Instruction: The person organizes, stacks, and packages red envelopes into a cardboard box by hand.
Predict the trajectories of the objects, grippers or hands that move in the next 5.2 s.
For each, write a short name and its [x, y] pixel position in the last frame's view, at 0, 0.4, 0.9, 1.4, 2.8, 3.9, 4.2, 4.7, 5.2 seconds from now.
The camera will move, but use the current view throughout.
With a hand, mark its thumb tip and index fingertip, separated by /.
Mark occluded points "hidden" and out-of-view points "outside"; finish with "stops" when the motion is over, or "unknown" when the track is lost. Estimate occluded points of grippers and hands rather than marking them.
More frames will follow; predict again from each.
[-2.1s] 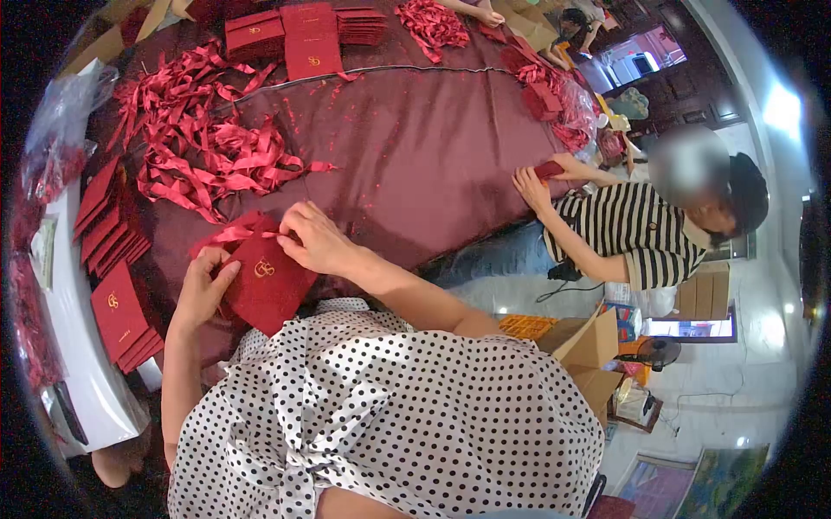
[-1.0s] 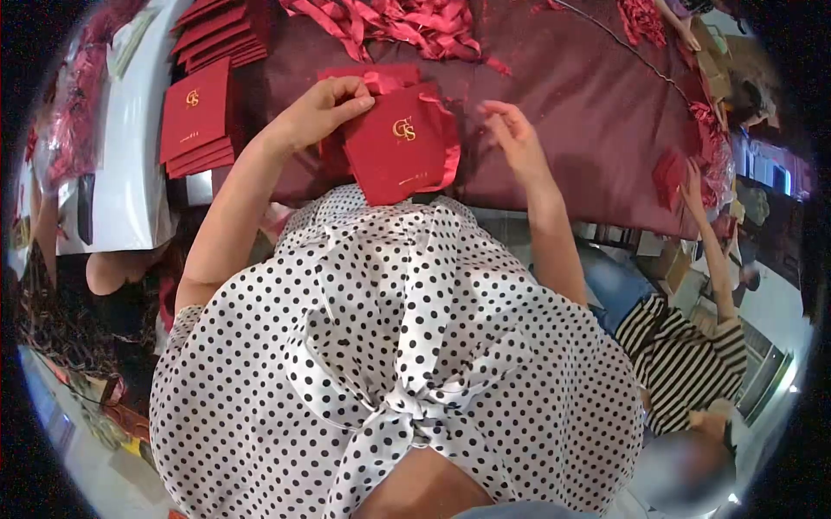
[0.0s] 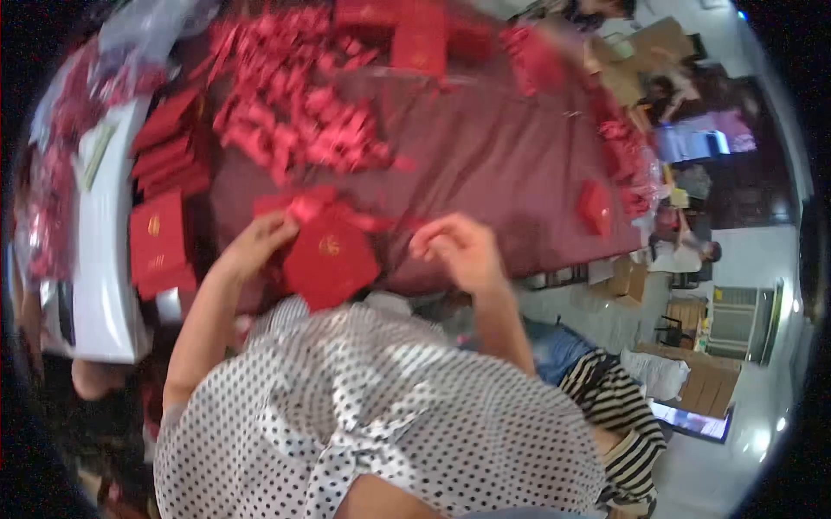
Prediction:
red paper gift bag with gold logo: [328, 259] [337, 297] [339, 293] [336, 295] [286, 312] [295, 293] [362, 256] [395, 258] [395, 258]
red paper gift bag with gold logo: hidden hidden hidden hidden hidden hidden [288, 266] [293, 269] [299, 279]
red satin ribbon: [383, 223] [318, 232] [337, 227] [325, 229] [285, 262] [286, 253] [352, 219] [367, 237] [367, 237]
left hand: [295, 226]/[297, 229] [305, 239]/[300, 243] [299, 229]/[300, 234] [304, 241]/[299, 244] [288, 260]/[285, 254] [252, 205]/[263, 200] [243, 218]/[248, 218] [289, 231]/[283, 222] [293, 249]/[286, 245]
right hand: [427, 241]/[417, 231] [313, 247]/[310, 233] [320, 245]/[327, 242] [315, 247]/[317, 239] [297, 266]/[304, 256] [314, 282]/[319, 273] [399, 212]/[412, 212] [336, 232]/[340, 212] [395, 166]/[398, 163]

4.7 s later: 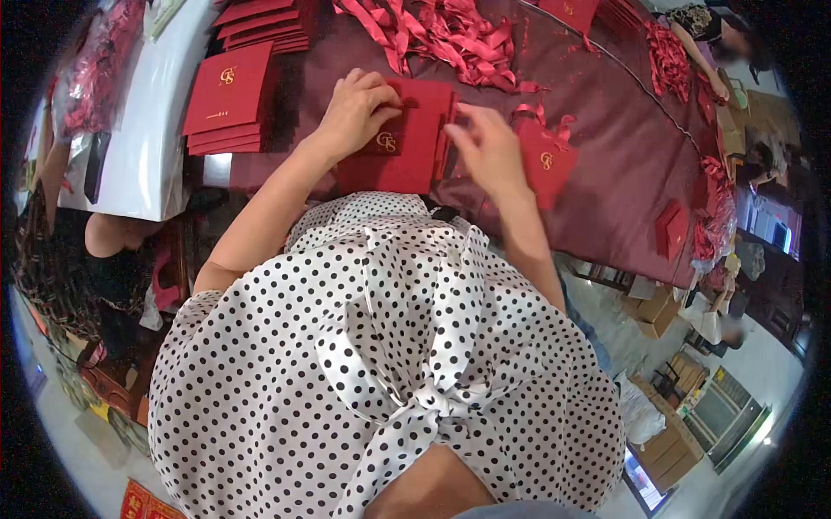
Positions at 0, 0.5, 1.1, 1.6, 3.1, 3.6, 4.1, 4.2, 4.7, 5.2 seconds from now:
red paper gift bag with gold logo: [387, 152] [392, 164] [405, 160] [396, 154] [399, 170] [395, 169] [392, 163] [389, 164] [413, 168] [399, 170]
red satin ribbon: hidden hidden [522, 76] [482, 78] [424, 112] [423, 104] [459, 151] [468, 160] [457, 133] [413, 109]
left hand: [394, 112]/[391, 100] [394, 131]/[389, 124] [412, 113]/[401, 108] [406, 112]/[404, 104] [413, 114]/[418, 114] [399, 88]/[398, 96] [385, 128]/[385, 101] [383, 127]/[374, 111] [416, 119]/[409, 132] [390, 120]/[377, 132]
right hand: [452, 129]/[462, 111] [526, 92]/[529, 91] [539, 66]/[545, 68] [484, 82]/[489, 79] [419, 132]/[428, 116] [436, 144]/[450, 130] [480, 199]/[488, 177] [515, 236]/[521, 215] [467, 153]/[460, 140] [407, 142]/[410, 133]

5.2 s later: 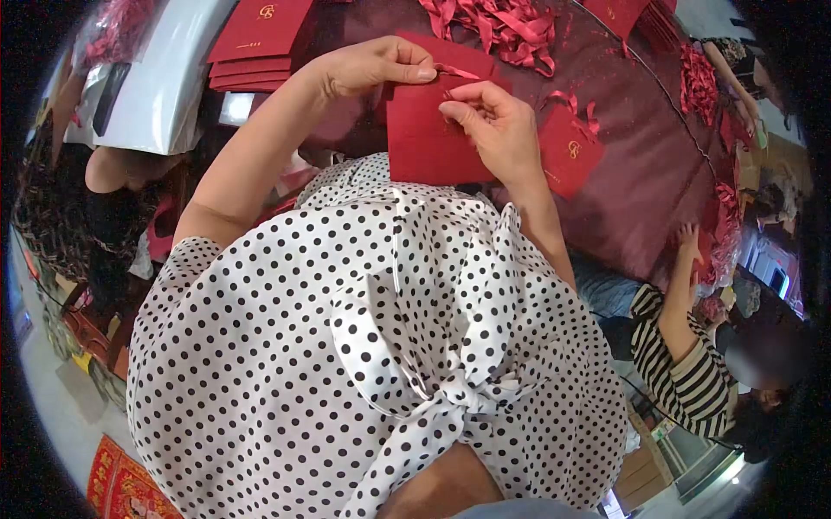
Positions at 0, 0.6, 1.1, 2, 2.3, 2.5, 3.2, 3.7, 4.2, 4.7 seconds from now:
red paper gift bag with gold logo: [435, 132] [440, 135] [433, 118] [434, 125] [439, 133] [469, 132] [478, 121] [469, 116] [458, 110] [457, 117]
red satin ribbon: [458, 74] [463, 77] [458, 48] [444, 106] [454, 110] [446, 77] hidden hidden hidden hidden
red satin ribbon: hidden hidden hidden hidden hidden hidden hidden [509, 29] [537, 38] [516, 83]
left hand: [432, 80]/[416, 90] [442, 77]/[434, 85] [441, 72]/[429, 66] [421, 65]/[419, 60] [436, 77]/[433, 86] [402, 22]/[407, 37] [471, 88]/[487, 60] [471, 63]/[473, 51] [461, 60]/[461, 55] [472, 66]/[469, 59]
right hand: [446, 106]/[450, 98] [451, 99]/[454, 96] [448, 90]/[455, 90] [455, 121]/[460, 114] [463, 133]/[468, 126] [475, 142]/[512, 131] [523, 61]/[510, 61] [502, 10]/[510, 3] [536, 49]/[543, 50] [490, 74]/[500, 72]

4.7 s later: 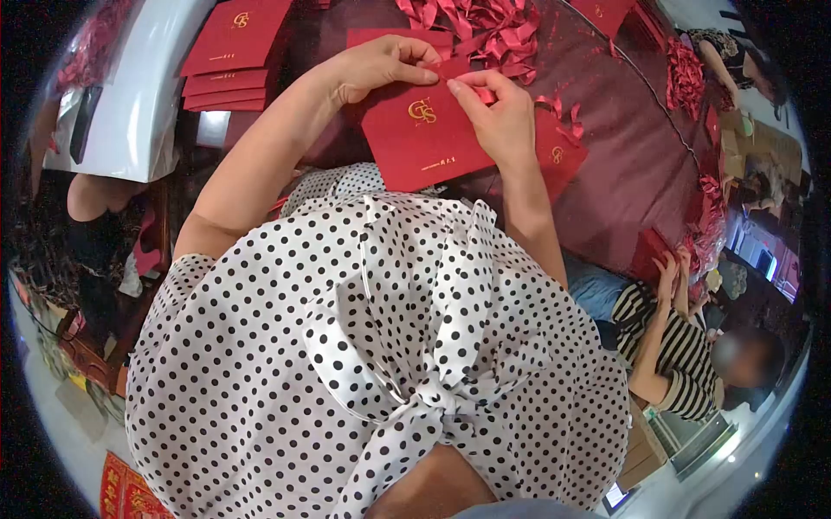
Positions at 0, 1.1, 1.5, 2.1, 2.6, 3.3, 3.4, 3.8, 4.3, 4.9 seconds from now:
red paper gift bag with gold logo: [426, 127] [430, 141] [433, 142] [428, 139] [425, 141] [447, 149] [435, 140] [439, 143] [437, 141] [405, 136]
red satin ribbon: [480, 91] [478, 97] [450, 78] [443, 68] [489, 111] [530, 119] [488, 95] [453, 98] [451, 78] [436, 70]
left hand: [438, 77]/[435, 70] [446, 80]/[440, 82] [448, 76]/[443, 80] [416, 56]/[410, 56] [421, 101]/[400, 95] [433, 90]/[436, 92] [424, 72]/[431, 79] [424, 71]/[437, 74] [433, 64]/[442, 69] [423, 87]/[412, 91]
right hand: [455, 84]/[465, 81] [458, 93]/[469, 89] [456, 82]/[459, 77] [466, 102]/[483, 90] [493, 132]/[507, 106] [517, 167]/[515, 140] [484, 126]/[478, 117] [449, 102]/[453, 100] [444, 98]/[451, 98] [420, 105]/[435, 84]

